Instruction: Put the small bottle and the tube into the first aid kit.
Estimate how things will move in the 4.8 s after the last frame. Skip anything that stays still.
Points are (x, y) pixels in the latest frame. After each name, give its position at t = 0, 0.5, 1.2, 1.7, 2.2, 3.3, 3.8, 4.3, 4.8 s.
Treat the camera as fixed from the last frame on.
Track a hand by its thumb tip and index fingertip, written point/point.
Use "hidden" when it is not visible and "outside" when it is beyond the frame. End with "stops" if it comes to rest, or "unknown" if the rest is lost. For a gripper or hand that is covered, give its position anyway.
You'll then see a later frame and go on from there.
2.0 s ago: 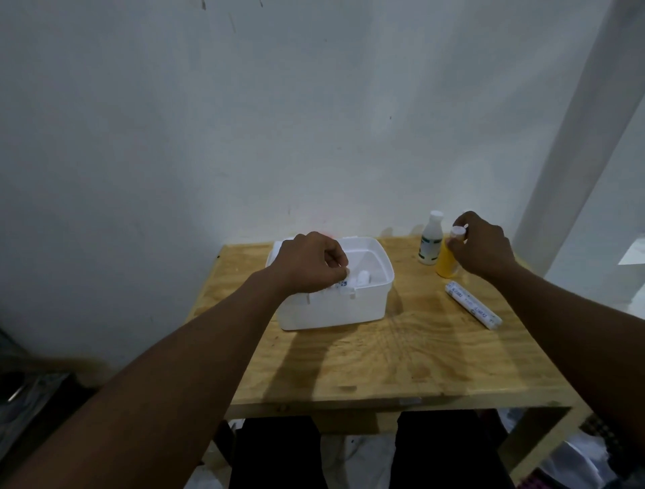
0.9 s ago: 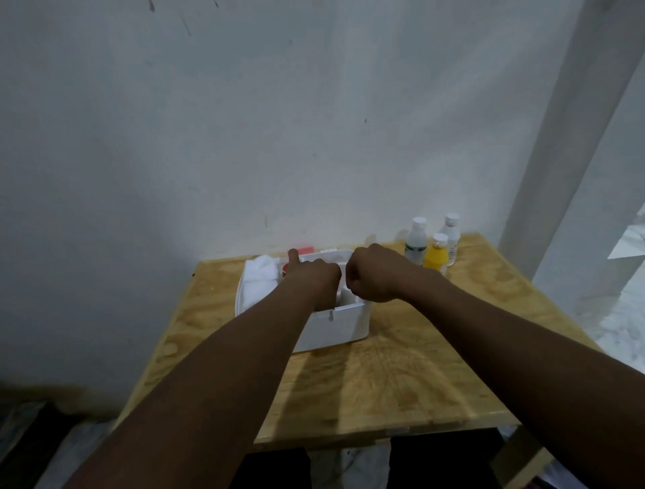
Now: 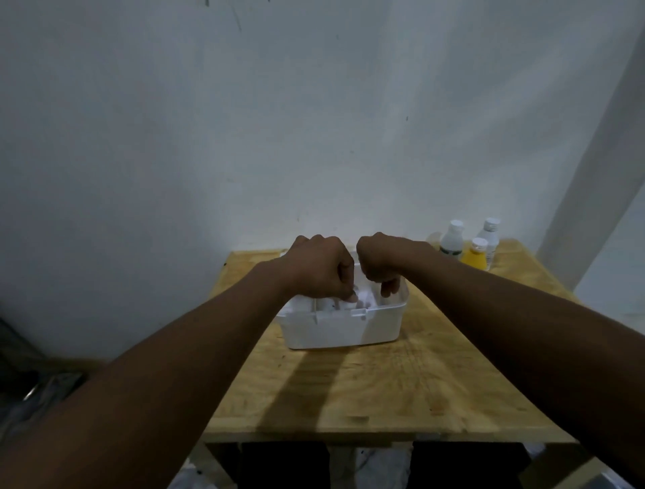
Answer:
small yellow bottle: (474, 258) (474, 258) (474, 258) (474, 258) (474, 258) (474, 258) (474, 258) (475, 277) (387, 225)
white printed tube: (495, 325) (495, 325) (495, 325) (495, 325) (495, 325) (495, 325) (495, 325) (513, 322) (417, 244)
left hand: (357, 296)/(347, 288) (354, 296)/(348, 291) (359, 303)/(353, 294) (356, 301)/(358, 289) (361, 301)/(361, 283) (354, 288)/(365, 280) (430, 259)/(434, 243) (477, 258)/(486, 242) (394, 197)/(386, 186)
right hand: (374, 278)/(376, 269) (371, 296)/(367, 285) (386, 299)/(375, 292) (379, 297)/(372, 290) (378, 299)/(366, 286) (376, 284)/(376, 283) (484, 269)/(488, 272) (496, 308)/(490, 289) (422, 235)/(439, 219)

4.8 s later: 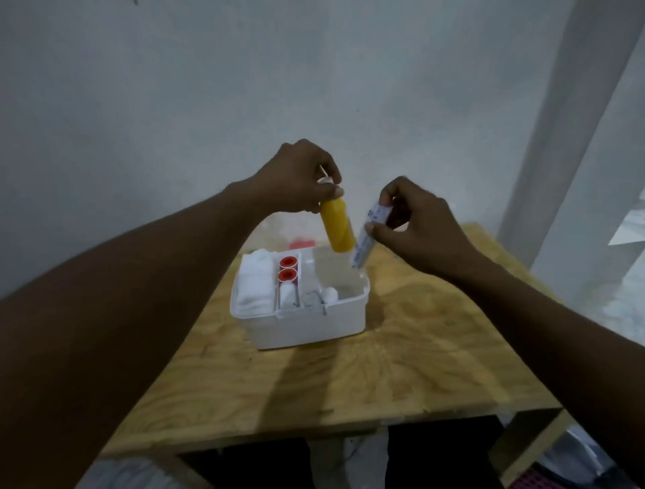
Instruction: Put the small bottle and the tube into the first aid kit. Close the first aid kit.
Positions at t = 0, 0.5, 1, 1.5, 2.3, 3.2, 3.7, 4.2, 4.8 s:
small yellow bottle: (336, 219) (314, 278) stops
white printed tube: (369, 235) (347, 294) stops
white bottle with green label: (406, 233) (406, 233) (406, 233) (406, 233) (390, 221) (322, 254) (327, 258) stops
white bottle with pale label: (442, 228) (442, 228) (442, 228) (442, 228) (427, 224) (345, 276) stops
left hand: (343, 190)/(336, 180) (326, 268)/(326, 255) (329, 256)/(326, 260) (377, 230)/(379, 206) (395, 200)/(391, 191) (330, 232)/(327, 220) (310, 216)/(301, 218) (247, 253)/(247, 264) (219, 236)/(235, 240)
right hand: (370, 226)/(385, 209) (342, 293)/(342, 291) (345, 294)/(343, 276) (436, 217)/(438, 194) (426, 203)/(427, 195) (342, 274)/(341, 256) (355, 218)/(361, 225) (346, 241)/(347, 245) (364, 212)/(349, 212)

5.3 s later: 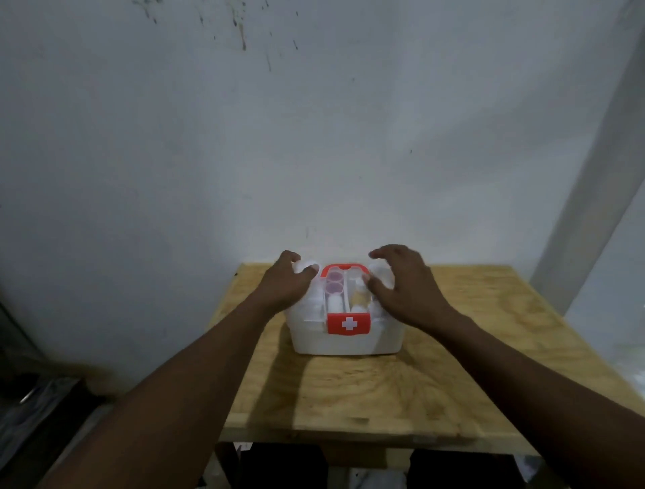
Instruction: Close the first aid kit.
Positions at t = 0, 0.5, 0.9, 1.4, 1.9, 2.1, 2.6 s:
white first aid kit with clear lid and red latch: (346, 309) (344, 310) (345, 311) (355, 308) (427, 303) (430, 296) (430, 296)
left hand: (314, 262)/(300, 257) (304, 264)/(297, 255) (307, 261)/(297, 255) (295, 267)/(306, 280) (365, 264)/(377, 277) (374, 264)/(357, 258) (406, 281)/(395, 257)
right hand: (365, 276)/(371, 257) (347, 331)/(354, 267) (346, 315)/(356, 259) (408, 273)/(400, 274) (486, 269)/(468, 274) (490, 275)/(486, 269) (440, 284)/(447, 259)

